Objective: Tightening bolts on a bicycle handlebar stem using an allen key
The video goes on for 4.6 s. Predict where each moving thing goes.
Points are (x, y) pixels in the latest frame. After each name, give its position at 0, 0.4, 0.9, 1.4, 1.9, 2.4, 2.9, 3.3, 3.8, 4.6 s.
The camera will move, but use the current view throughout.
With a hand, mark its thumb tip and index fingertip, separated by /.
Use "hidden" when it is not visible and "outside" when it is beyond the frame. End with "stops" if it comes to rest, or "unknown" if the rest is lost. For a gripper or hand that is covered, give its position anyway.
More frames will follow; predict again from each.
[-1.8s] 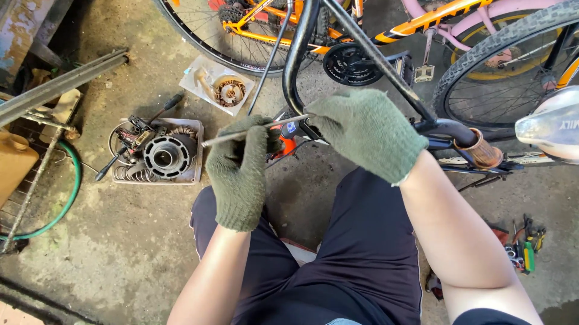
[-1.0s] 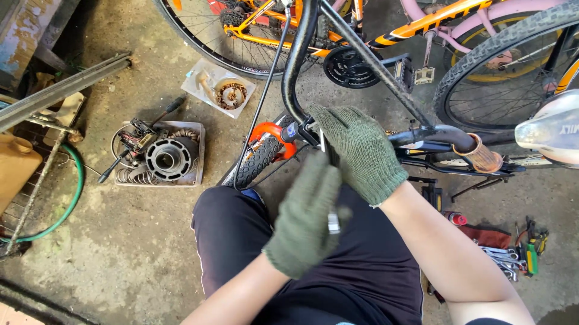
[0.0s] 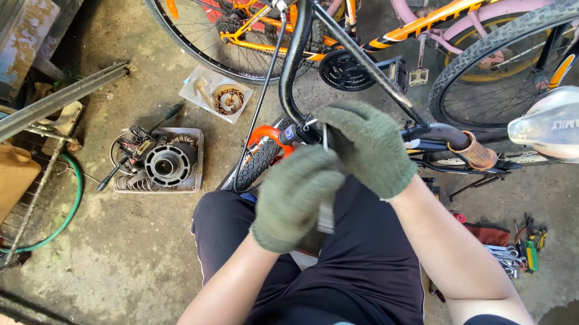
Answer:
silver allen key: (326, 172) (255, 110) (260, 99) (300, 167) (342, 161) (327, 127) (345, 175) (263, 121) (261, 113) (251, 120)
left hand: (319, 176)/(349, 168) (261, 119)/(250, 88) (256, 100)/(247, 79) (301, 187)/(306, 174) (349, 193)/(358, 177) (353, 185)/(350, 173) (345, 183)/(346, 164) (274, 124)/(273, 116) (266, 118)/(266, 106) (252, 120)/(251, 116)
right hand: (328, 128)/(319, 112) (317, 117)/(322, 104) (311, 133)/(307, 110) (320, 135)/(308, 112) (319, 146)/(317, 129) (332, 134)/(322, 120) (327, 131)/(319, 98) (324, 136)/(314, 117) (317, 133)/(308, 116) (306, 124)/(300, 117)

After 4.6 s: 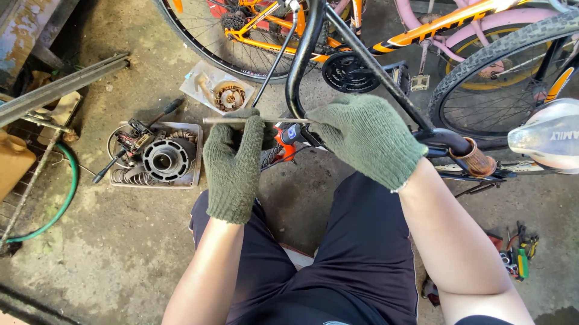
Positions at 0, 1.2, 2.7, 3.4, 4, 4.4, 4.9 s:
silver allen key: (256, 121) (274, 160) (346, 127) (267, 123) (270, 109) (267, 110) (302, 177)
left hand: (258, 121)/(256, 117) (268, 162)/(279, 150) (372, 207)/(380, 185) (268, 125)/(276, 121) (272, 105)/(276, 97) (262, 103)/(265, 98) (313, 195)/(305, 177)
right hand: (311, 127)/(305, 120) (325, 139)/(313, 121) (340, 140)/(326, 100) (323, 134)/(313, 114) (326, 147)/(317, 127) (326, 143)/(316, 126) (329, 142)/(312, 121)

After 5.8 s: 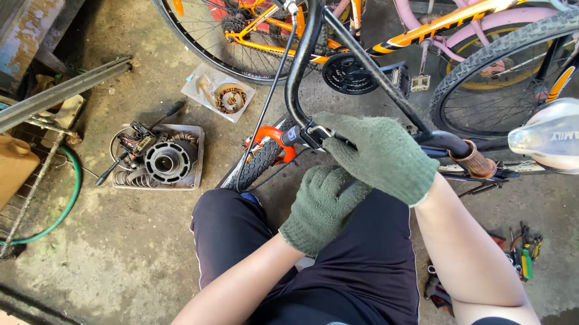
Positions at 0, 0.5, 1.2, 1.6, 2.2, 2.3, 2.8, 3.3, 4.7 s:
silver allen key: (329, 135) (355, 163) (268, 121) (269, 118) (274, 167) (285, 172) (331, 137) (331, 134) (327, 133)
black bicycle handlebar: (292, 85) (292, 85) (292, 85) (292, 85) (292, 85) (292, 85) (292, 85) (296, 84) (299, 69)
left hand: (361, 188)/(366, 181) (355, 190)/(373, 168) (277, 128)/(271, 98) (278, 123)/(273, 97) (286, 175)/(282, 153) (297, 182)/(294, 164) (369, 232)/(373, 193) (298, 122)/(284, 86) (315, 71)/(317, 73)
right hand: (330, 144)/(317, 117) (341, 132)/(327, 110) (323, 136)/(319, 119) (328, 141)/(321, 122) (319, 137)/(311, 123) (317, 134)/(311, 121) (335, 153)/(327, 123) (336, 148)/(327, 123) (328, 146)/(320, 118)

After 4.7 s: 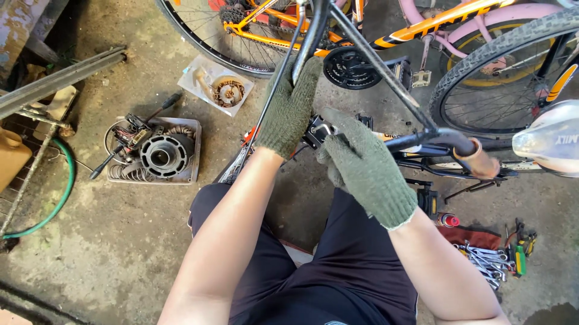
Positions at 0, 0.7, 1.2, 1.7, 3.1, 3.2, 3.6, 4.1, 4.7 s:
silver allen key: (329, 132) (321, 129) (335, 142) (329, 134) (324, 202) (321, 195) (328, 170) (322, 174) (323, 196)
black bicycle handlebar: (301, 65) (309, 67) (302, 64) (297, 65) (341, 148) (341, 151) (346, 151) (347, 152) (351, 152)
left hand: (317, 67)/(319, 69) (319, 71)/(324, 67) (311, 67)/(315, 73) (313, 63)/(291, 58) (301, 77)/(303, 79) (302, 78)/(303, 82) (298, 78)/(300, 78) (301, 80)/(302, 80) (303, 81)/(304, 81)
right hand: (329, 145)/(321, 116) (332, 139)/(324, 114) (318, 162)/(338, 125) (316, 140)/(328, 117) (324, 215)/(321, 205) (319, 197)/(318, 198) (321, 170)/(321, 181) (324, 171)/(320, 183) (321, 177)/(317, 177)

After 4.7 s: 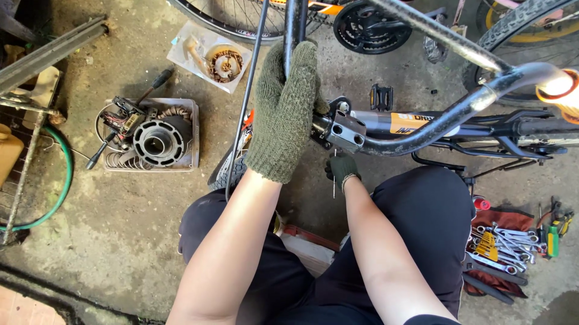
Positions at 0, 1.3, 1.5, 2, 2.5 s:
black bicycle handlebar: (373, 146) (374, 131) (381, 125) (420, 120) (433, 116)
left hand: (310, 55)/(312, 52) (308, 39)/(309, 44) (313, 31)/(311, 42) (307, 37)/(301, 43) (310, 45)/(305, 41)
right hand: (332, 155)/(327, 155) (314, 168)/(315, 163) (312, 204)/(308, 201) (333, 139)/(339, 95) (324, 143)/(337, 99)

